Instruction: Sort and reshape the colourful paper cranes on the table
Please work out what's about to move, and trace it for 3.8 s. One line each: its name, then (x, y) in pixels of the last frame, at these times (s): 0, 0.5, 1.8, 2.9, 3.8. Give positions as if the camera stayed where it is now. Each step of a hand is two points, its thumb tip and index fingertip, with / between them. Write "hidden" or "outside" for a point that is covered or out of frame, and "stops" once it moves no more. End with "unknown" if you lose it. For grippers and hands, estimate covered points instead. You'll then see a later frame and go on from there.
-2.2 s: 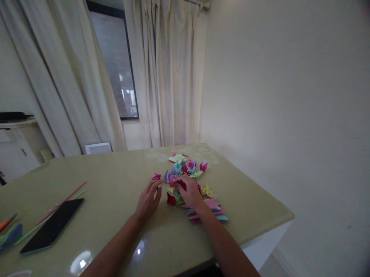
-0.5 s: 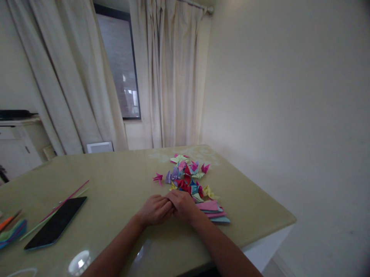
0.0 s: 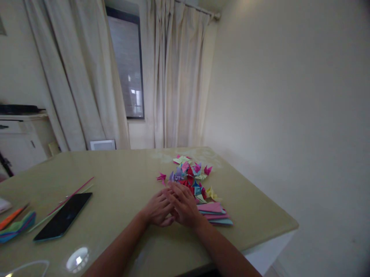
left hand: (175, 215)/(180, 201) (179, 214)/(177, 212) (169, 202)/(171, 201) (169, 199)/(172, 195) (171, 206)/(176, 193)
right hand: (170, 205)/(163, 191) (171, 205)/(166, 193) (169, 204)/(163, 196) (170, 202)/(167, 201) (172, 195)/(167, 190)

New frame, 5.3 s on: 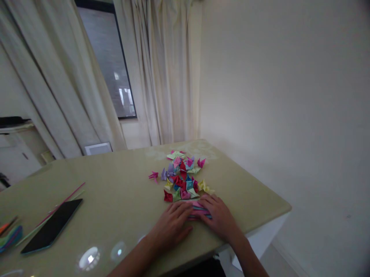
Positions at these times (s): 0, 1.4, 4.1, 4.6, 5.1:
stack of folded coloured papers: (198, 209) (170, 197) (176, 201) (179, 201) (191, 206)
left hand: (190, 227)/(196, 209) (186, 196)/(187, 190) (186, 200)/(185, 202) (189, 204)/(192, 205) (194, 213)/(199, 212)
right hand: (196, 213)/(196, 203) (177, 203)/(169, 174) (164, 208)/(165, 193) (170, 201)/(169, 197) (186, 194)/(185, 198)

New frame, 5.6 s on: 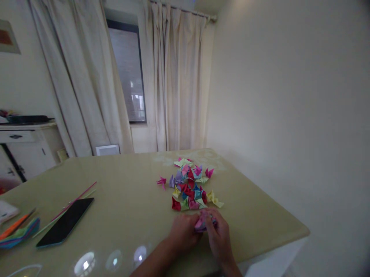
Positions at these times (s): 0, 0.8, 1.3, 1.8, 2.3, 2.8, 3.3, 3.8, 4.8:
left hand: (200, 232)/(202, 226) (193, 229)/(193, 227) (192, 229)/(193, 227) (192, 229)/(194, 226) (194, 231)/(194, 226) (196, 233)/(196, 225) (194, 228)/(196, 225) (196, 229)/(200, 219) (199, 227)/(198, 219)
right hand: (205, 212)/(200, 215) (204, 210)/(202, 210) (204, 209)/(203, 212) (206, 210)/(204, 213) (206, 210)/(206, 214) (207, 209)/(208, 214) (205, 210)/(204, 218) (203, 210)/(203, 215) (206, 210)/(206, 208)

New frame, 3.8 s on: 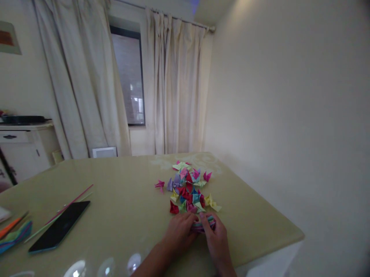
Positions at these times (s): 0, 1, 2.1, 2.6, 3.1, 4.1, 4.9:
stack of folded coloured papers: (202, 224) (202, 222) (192, 211) (191, 210) (189, 209) (195, 190) (198, 186)
pile of colourful paper cranes: (187, 191) (187, 191) (187, 191) (188, 198) (186, 201) (173, 185) (167, 188)
light green paper pinwheel: (181, 166) (181, 166) (181, 166) (183, 166) (180, 172) (151, 169) (151, 169)
yellow paper crane: (212, 203) (212, 203) (212, 203) (212, 203) (212, 203) hidden (210, 189)
left hand: (193, 233)/(198, 223) (197, 231)/(196, 223) (174, 188)/(176, 183) (192, 178)/(191, 164) (184, 176)/(184, 171) (175, 221)/(179, 192) (182, 181)/(182, 173)
right hand: (201, 213)/(201, 219) (204, 213)/(203, 211) (199, 217)/(195, 215) unknown

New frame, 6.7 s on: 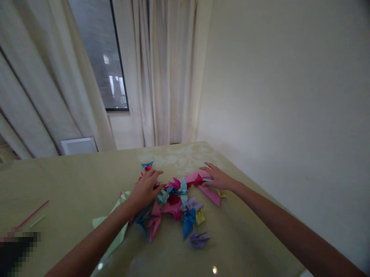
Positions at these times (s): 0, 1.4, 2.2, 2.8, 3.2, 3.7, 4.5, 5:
stack of folded coloured papers: (199, 178) (181, 170) stops
pile of colourful paper cranes: (172, 199) (176, 190) (158, 178) (155, 184) (158, 180) (154, 192) (153, 196) (150, 191)
light green paper pinwheel: (114, 219) hidden (122, 204) (124, 219) stops
magenta paper pinwheel: hidden (150, 196) (151, 191) (143, 177) (160, 177) (157, 184) (136, 183) (136, 183)
blue paper crane: (189, 220) (200, 219) hidden hidden hidden (191, 188) (190, 227) (190, 227)
blue folded origami piece: (142, 221) (142, 221) (142, 221) (142, 221) (142, 221) (142, 221) (142, 221) (164, 220)
left hand: (162, 183)/(163, 173) (182, 212)/(185, 181) (157, 229)/(156, 196) (163, 193)/(167, 169) (172, 169)/(171, 163) (164, 183)/(167, 178) (115, 211)/(116, 188) (161, 229)/(161, 192)
right hand: (201, 185)/(199, 168) (192, 204)/(189, 187) (166, 190)/(165, 170) (168, 200)/(167, 192) (165, 197)/(167, 190) (175, 184)/(174, 181) (176, 196)/(173, 170) (158, 208)/(156, 193)

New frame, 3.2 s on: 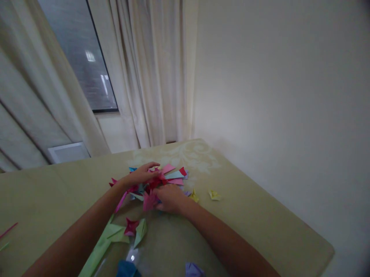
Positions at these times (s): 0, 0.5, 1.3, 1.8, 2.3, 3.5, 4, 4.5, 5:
pile of colourful paper cranes: (145, 189) (140, 203) (138, 208) (134, 202) (142, 196) (145, 204) (145, 225) (150, 226) (131, 225)
light green paper pinwheel: (108, 239) (108, 239) (108, 239) (99, 244) outside stops
magenta paper pinwheel: (123, 200) (122, 207) (73, 221) (73, 221) (73, 221) (73, 221) outside outside hidden
purple paper crane: (194, 270) (194, 270) (194, 270) (194, 270) (194, 270) (194, 270) (194, 270) (182, 276) hidden
blue paper crane: hidden (182, 196) (179, 243) (179, 243) (179, 243) (179, 243) (179, 243) (171, 249) (163, 218)
blue folded origami piece: (127, 269) (127, 269) (127, 269) (144, 242) (152, 230) hidden hidden hidden hidden
left hand: (160, 174)/(160, 167) (152, 191)/(157, 184) (90, 232)/(95, 202) (146, 248)/(147, 203) (126, 185)/(124, 171) (109, 189)/(91, 181) (125, 192)/(126, 182) (150, 210)/(150, 201) (85, 239)/(90, 219)
right hand: (153, 207)/(155, 198) (163, 192)/(163, 188) (164, 206)/(163, 175) (144, 222)/(142, 204) (157, 183)/(160, 172) (126, 179)/(132, 168) (113, 227)/(113, 213) outside/(162, 245) (159, 244)/(153, 197)

